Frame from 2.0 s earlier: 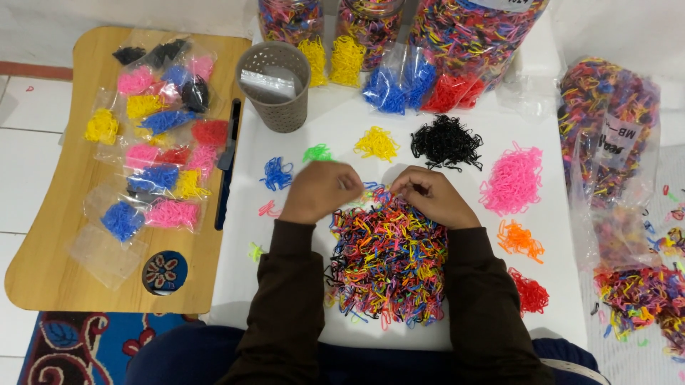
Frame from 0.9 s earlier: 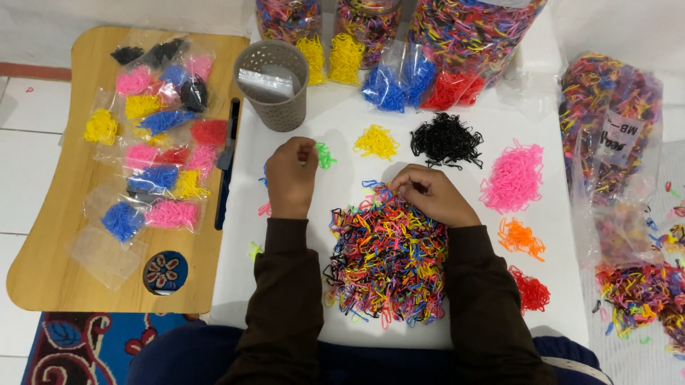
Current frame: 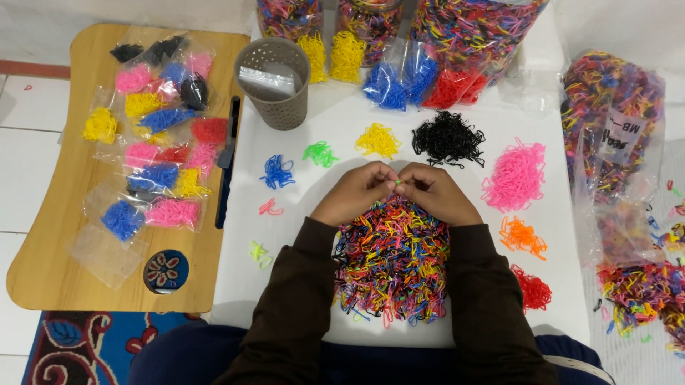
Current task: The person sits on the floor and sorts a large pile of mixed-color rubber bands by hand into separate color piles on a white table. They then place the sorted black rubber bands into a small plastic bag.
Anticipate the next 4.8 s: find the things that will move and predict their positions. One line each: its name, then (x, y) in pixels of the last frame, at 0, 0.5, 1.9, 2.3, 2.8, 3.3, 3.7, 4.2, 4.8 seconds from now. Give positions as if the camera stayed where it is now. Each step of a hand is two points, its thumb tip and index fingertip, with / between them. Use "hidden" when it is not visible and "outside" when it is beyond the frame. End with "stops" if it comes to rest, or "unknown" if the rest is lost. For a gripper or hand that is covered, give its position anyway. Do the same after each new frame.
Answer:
green rubber band: (396, 182) (314, 149) hidden hidden hidden hidden hidden hidden hidden
blue rubber band: (370, 182) (370, 182) hidden (386, 166) (384, 167) (396, 173) (397, 173) (398, 173) (384, 181)
left hand: (390, 185)/(395, 183) (310, 149)/(312, 143) (369, 173)/(375, 171) (369, 173)/(381, 169) (375, 178)/(380, 167) (374, 181)/(377, 176) (376, 172)/(380, 166) (378, 177)/(384, 164) (372, 186)/(370, 181)
right hand: (394, 186)/(392, 188) (396, 186)/(394, 188) (412, 179)/(399, 166) (418, 181)/(399, 168) (414, 183)/(396, 177) (416, 180)/(404, 174) (417, 179)/(401, 175) (418, 178)/(402, 176) (415, 181)/(396, 177)

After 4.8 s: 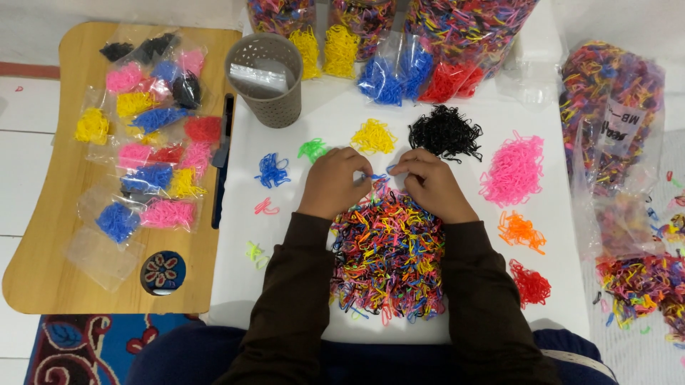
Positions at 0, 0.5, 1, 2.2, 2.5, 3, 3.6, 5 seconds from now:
left hand: (369, 182)/(367, 177) (376, 174)/(377, 172) (380, 164)/(382, 163) (365, 177)/(368, 165) (375, 184)/(376, 180) (383, 183)/(382, 178) (386, 181)/(390, 170) (263, 163)/(261, 157)
right hand: (412, 176)/(393, 172) (410, 180)/(386, 174) (415, 179)/(399, 169) (400, 179)/(388, 170) (389, 187)/(386, 177) (397, 170)/(395, 166) (396, 172)/(397, 165) (407, 162)/(399, 161)

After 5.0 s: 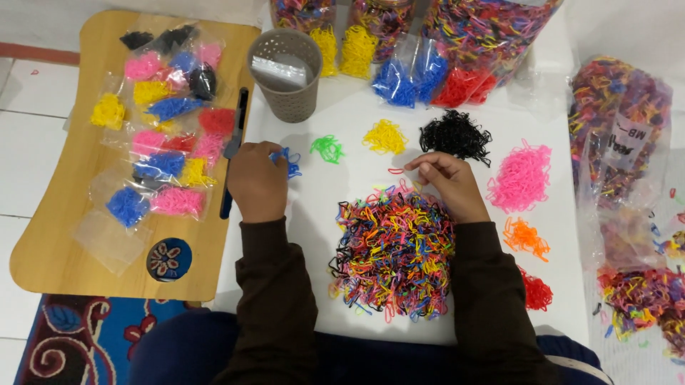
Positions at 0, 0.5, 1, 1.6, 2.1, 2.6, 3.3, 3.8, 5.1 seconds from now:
pile of mixed-color rubber bands: (393, 252) (393, 252) (393, 252) (413, 235) (421, 224) (417, 226) (405, 220) stops
left hand: (278, 157)/(277, 151) (262, 155)/(265, 159) (341, 148)/(340, 151) (379, 191)/(374, 178) (375, 221)/(380, 202) (380, 232)/(383, 214) (338, 140)/(339, 137) (287, 32)/(286, 33) (382, 170)/(384, 167)
right hand: (420, 164)/(413, 163) (414, 166)/(405, 162) (396, 185)/(382, 181) (427, 210)/(408, 195) (467, 202)/(463, 190) (451, 207)/(448, 199) (449, 195)/(447, 189) (457, 183)/(454, 176) (450, 198)/(437, 166)

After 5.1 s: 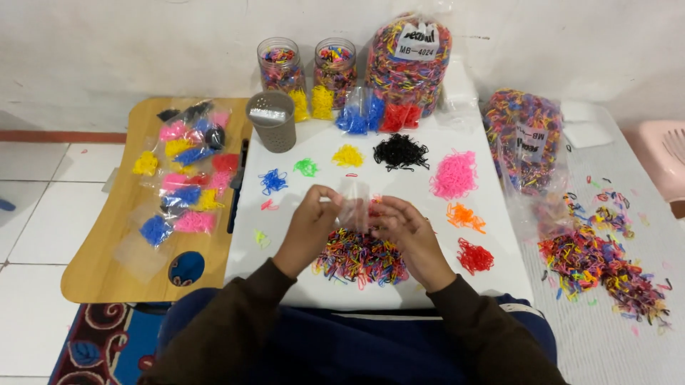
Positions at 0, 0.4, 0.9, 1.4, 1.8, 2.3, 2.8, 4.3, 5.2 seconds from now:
small clear plastic bag: (354, 209) (370, 221) (392, 214) (381, 226) (374, 231) (376, 232) (381, 225) (370, 228) (362, 244)
spare clear plastic bag: hidden hidden (355, 244) (324, 193) (300, 153) (269, 104) (272, 110) hidden hidden
left hand: (334, 204)/(337, 202) (357, 219)/(342, 209) (349, 228)/(352, 237) (359, 224)/(365, 235) (362, 228)/(358, 225) (248, 93)/(258, 93) (259, 97)/(264, 95) (345, 222)/(344, 219) (376, 255)/(371, 223)
right hand: (389, 219)/(382, 198) (378, 218)/(386, 224) (421, 207)/(418, 206) (397, 219)/(398, 222) (375, 242)/(381, 234) (391, 231)/(391, 225) (396, 226)/(397, 220) (393, 224)/(394, 229) (373, 242)/(370, 239)

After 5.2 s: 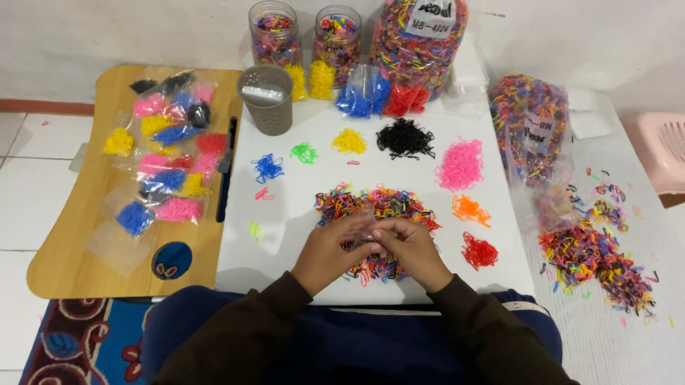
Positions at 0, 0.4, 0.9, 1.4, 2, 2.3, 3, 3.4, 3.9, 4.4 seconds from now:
small clear plastic bag: (364, 235) (366, 229) (367, 240) (365, 244) (370, 242) (360, 244) (366, 245) (352, 217) (357, 139) (370, 141)
bunch of black rubber bands: (405, 139) (405, 139) (405, 139) (405, 139) (405, 139) (405, 139) (405, 139) (405, 139) (384, 147) (387, 145)
left hand: (380, 248)/(374, 214) (368, 230)/(371, 222) (387, 266)/(376, 222) (374, 258)/(373, 217) (363, 250)/(364, 227) (369, 263)/(362, 234) (362, 261)/(369, 234) (367, 231)/(360, 215) (372, 147)/(360, 137) (374, 154)/(364, 140)
right hand: (374, 232)/(370, 229) (363, 240)/(362, 237) (373, 238)/(379, 235) (371, 252)/(360, 246) (382, 247)/(370, 240) (363, 258)/(362, 252) (370, 256)/(357, 248) (409, 181)/(408, 177) (382, 158)/(376, 135) (387, 140)/(384, 134)

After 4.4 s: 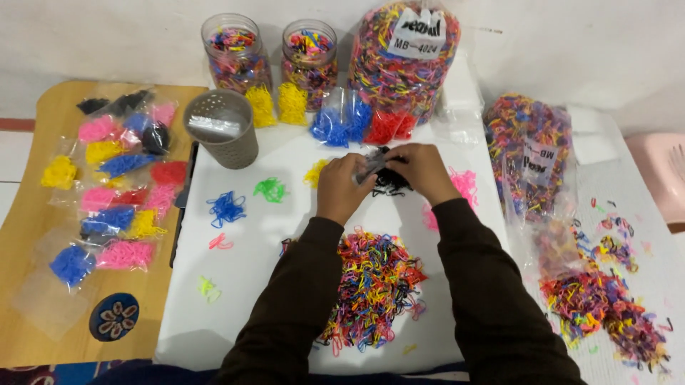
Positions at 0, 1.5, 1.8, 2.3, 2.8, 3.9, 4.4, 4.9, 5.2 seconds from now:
left hand: (374, 179)/(363, 165) (376, 181)/(368, 171) (375, 177)/(366, 168) (380, 176)/(366, 166) (365, 166)/(365, 168) (369, 167)/(368, 170) (380, 187)/(369, 160) stops

